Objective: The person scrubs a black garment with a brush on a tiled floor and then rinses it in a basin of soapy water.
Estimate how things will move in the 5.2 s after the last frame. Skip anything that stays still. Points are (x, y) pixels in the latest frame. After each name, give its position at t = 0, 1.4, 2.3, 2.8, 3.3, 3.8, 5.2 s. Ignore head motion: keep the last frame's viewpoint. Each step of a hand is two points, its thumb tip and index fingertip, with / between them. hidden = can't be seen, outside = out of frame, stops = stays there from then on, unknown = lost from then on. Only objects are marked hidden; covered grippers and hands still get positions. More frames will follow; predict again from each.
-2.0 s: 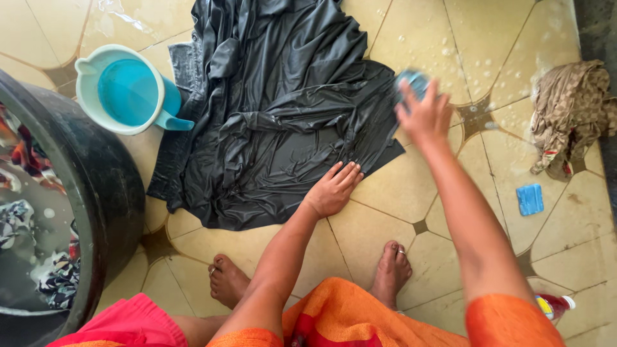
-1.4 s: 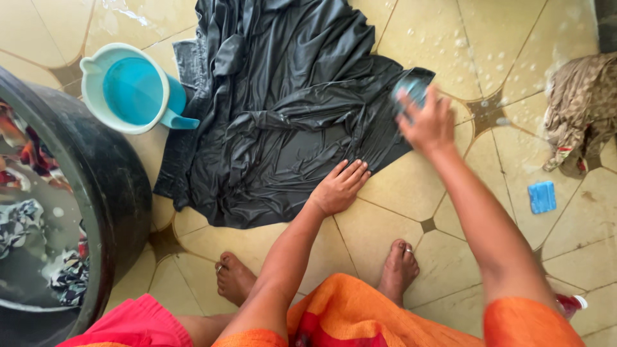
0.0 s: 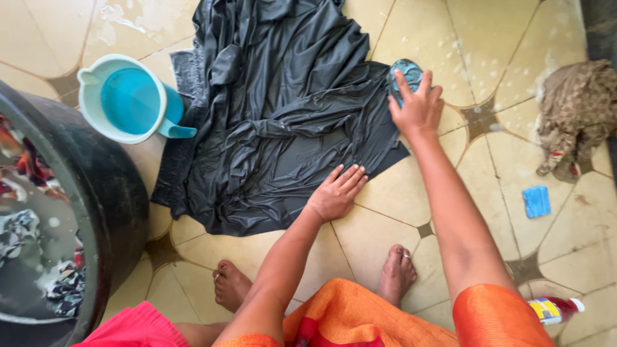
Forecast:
blue oval scrub brush: (406, 83) (497, 93) (398, 136) (399, 72) (419, 62) (337, 74) (339, 60)
black garment: (281, 116) (290, 80) (284, 111) (285, 113) (289, 106) (285, 97) (348, 76)
left hand: (353, 197)/(366, 177) (404, 75)/(407, 68) (368, 207)/(372, 175) (358, 220)/(371, 183) (358, 222)/(375, 184) (323, 146)/(321, 144) (269, 140)/(256, 118)
right hand: (392, 100)/(396, 73) (373, 153)/(365, 147) (387, 156)/(388, 127) (381, 92)/(384, 66) (395, 75)/(404, 48) (331, 83)/(347, 50) (334, 82)/(350, 34)

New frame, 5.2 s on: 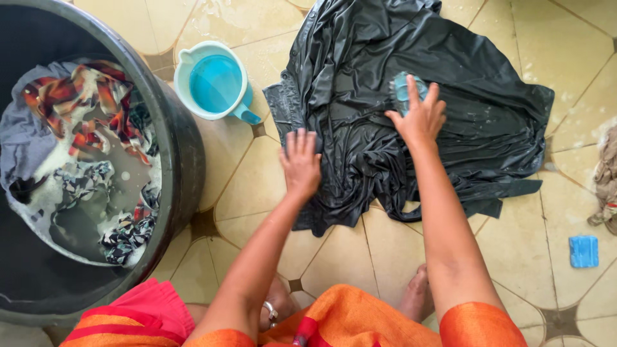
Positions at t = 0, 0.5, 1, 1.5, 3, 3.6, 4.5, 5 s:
blue oval scrub brush: (408, 93) (476, 95) (316, 156) (440, 128) (430, 109) (353, 129) (314, 168) (392, 261)
black garment: (405, 111) (404, 110) (415, 115) (412, 115) (409, 107) (409, 111) (406, 134) (395, 175)
left hand: (320, 154)/(313, 133) (319, 136)/(288, 116) (318, 190)/(278, 165) (321, 200)/(281, 167) (324, 101)/(307, 78) (325, 191)/(283, 171) (329, 204)/(289, 178) (335, 209)/(313, 178)
right hand: (390, 115)/(414, 76) (448, 113)/(485, 78) (313, 161)/(310, 136) (418, 132)/(445, 115) (423, 124)/(444, 96) (365, 149)/(370, 117) (329, 169)/(326, 141) (403, 231)/(411, 195)

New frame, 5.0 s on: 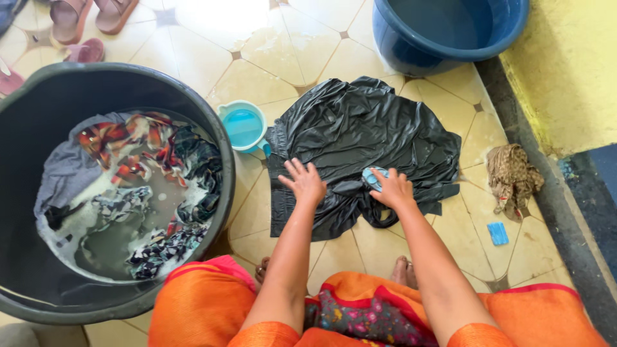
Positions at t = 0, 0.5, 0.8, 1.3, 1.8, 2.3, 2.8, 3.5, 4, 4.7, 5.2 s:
blue oval scrub brush: (377, 178) (374, 202) (375, 204) (386, 192) (359, 147) (414, 112) (351, 130) (354, 135) (463, 124) (470, 136) (387, 125)
black garment: (362, 152) (361, 141) (364, 146) (368, 142) (362, 151) (368, 142) (370, 143) (374, 148) (371, 145) (378, 142) (365, 155)
left hand: (323, 185)/(305, 164) (329, 183)/(316, 173) (330, 185)/(317, 175) (328, 193)/(315, 181) (328, 181)/(310, 161) (335, 182)/(303, 158) (327, 188)/(297, 161) (328, 190)/(298, 160) (330, 189)/(298, 160) (350, 166)/(347, 152) (313, 173)/(314, 172)
right hand: (371, 194)/(372, 169) (368, 211)/(386, 190) (368, 214)/(386, 192) (371, 200)/(390, 180) (340, 169)/(358, 151) (394, 143)/(411, 129) (327, 170)/(326, 147) (331, 165)/(343, 146) (430, 145)/(447, 141) (446, 154)/(464, 144) (351, 161)/(358, 139)

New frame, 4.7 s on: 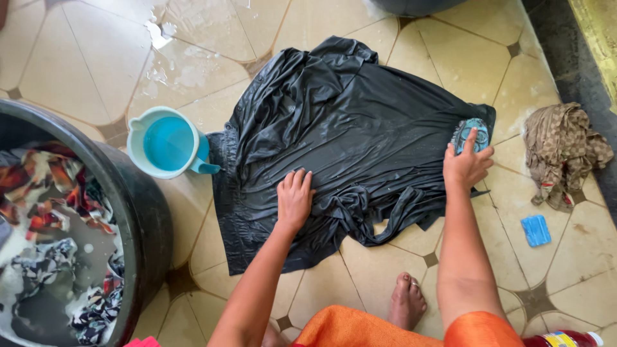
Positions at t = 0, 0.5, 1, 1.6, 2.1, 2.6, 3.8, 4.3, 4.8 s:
blue oval scrub brush: (469, 138) (317, 176) (470, 144) (470, 149) (492, 135) stops
black garment: (345, 152) (336, 168) (328, 182) (317, 186) (321, 178) (311, 187) (319, 167) (323, 165) (314, 187)
left hand: (311, 191)/(305, 174) (269, 205)/(271, 204) (267, 211)/(268, 207) (265, 218)/(268, 212) (336, 111)/(342, 96) (270, 164)/(272, 157) (216, 8)/(206, 17) (330, 92)/(338, 77) (304, 127)/(303, 129)
right hand: (450, 145)/(476, 129) (309, 188)/(311, 161) (430, 147)/(455, 130) (426, 154)/(447, 138) (407, 148)/(408, 134) (420, 180)/(423, 176) (468, 153)/(472, 153) (412, 177)/(412, 174) (418, 218)/(415, 215)

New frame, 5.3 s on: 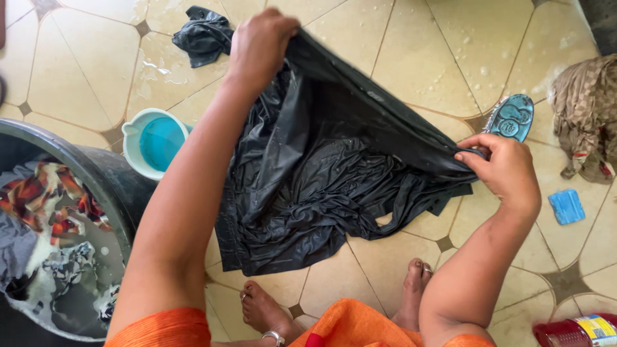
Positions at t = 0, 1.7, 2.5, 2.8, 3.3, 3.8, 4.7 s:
blue oval scrub brush: (510, 122) (510, 122) (528, 222) (464, 301) outside outside outside
black garment: (323, 154) (352, 132) (338, 124) (329, 127) stops
left hand: (287, 29)/(293, 27) (334, 52)/(327, 17) (280, 183)/(261, 165) (287, 190)/(274, 171) (222, 228)/(210, 206) (168, 213)/(151, 180) (159, 141)/(162, 133)
right hand: (459, 157)/(466, 144) (512, 105)/(542, 84) (490, 134)/(531, 112) (438, 164)/(476, 134) (410, 217)/(435, 177) (411, 253)/(424, 216) (360, 228)/(367, 198)

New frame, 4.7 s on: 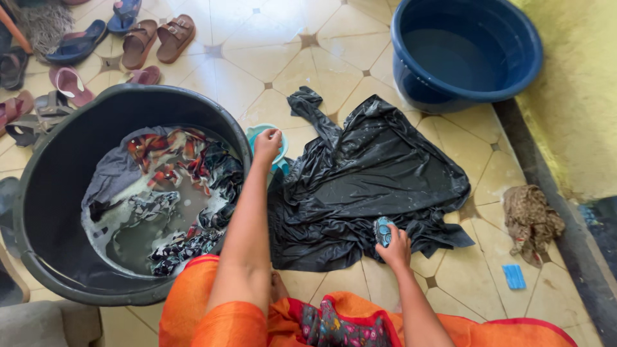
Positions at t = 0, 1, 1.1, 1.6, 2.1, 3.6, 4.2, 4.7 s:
blue oval scrub brush: (384, 232) (366, 202) (373, 194) (338, 185) (423, 176) (387, 184) (456, 186) (424, 185)
left hand: (281, 133)/(278, 131) (365, 180)/(369, 180) (358, 188)/(362, 182) (327, 203)/(316, 181) (329, 213)/(312, 183) (325, 221)/(311, 184) stops
right hand: (377, 243)/(389, 221) (360, 205)/(378, 193) (361, 208)/(374, 192) (334, 200)/(337, 179) (407, 186)/(421, 182) (376, 192)/(393, 190) (436, 190)/(454, 179) (411, 193)/(422, 183)

